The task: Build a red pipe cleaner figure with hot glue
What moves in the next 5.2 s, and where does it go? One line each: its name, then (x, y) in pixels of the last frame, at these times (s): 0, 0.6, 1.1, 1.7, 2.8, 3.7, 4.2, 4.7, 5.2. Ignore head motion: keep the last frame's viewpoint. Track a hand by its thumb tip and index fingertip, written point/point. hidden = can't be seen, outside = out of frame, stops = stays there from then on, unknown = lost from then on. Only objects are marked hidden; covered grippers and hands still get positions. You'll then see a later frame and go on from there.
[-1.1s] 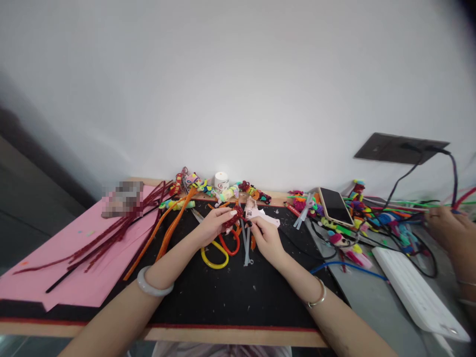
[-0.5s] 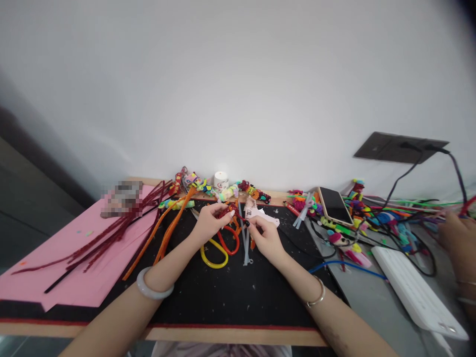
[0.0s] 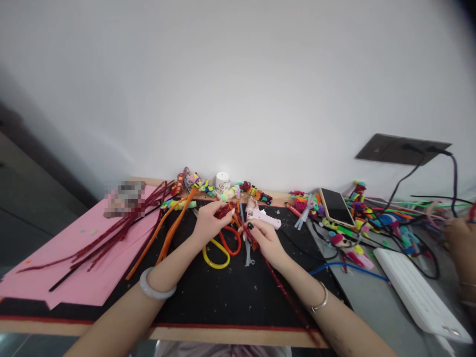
pale pink hot glue gun: (254, 212) (256, 214) (261, 219) (257, 222) (255, 220) (257, 219) (257, 220) (253, 216) (250, 215)
left hand: (231, 211)/(230, 211) (223, 200)/(228, 206) (229, 202)/(231, 202) (229, 203)/(231, 203) (227, 201)/(228, 202) (228, 202)/(230, 202) (228, 202)/(229, 203) (221, 199)/(222, 199) (231, 208)/(229, 203)
right hand: (249, 224)/(243, 231) (262, 223)/(262, 212) (251, 221)/(253, 220) (251, 227)/(251, 224) (251, 225)/(251, 225) (253, 225)/(253, 227) (253, 225)/(253, 227) (260, 225)/(257, 213) (240, 245)/(237, 234)

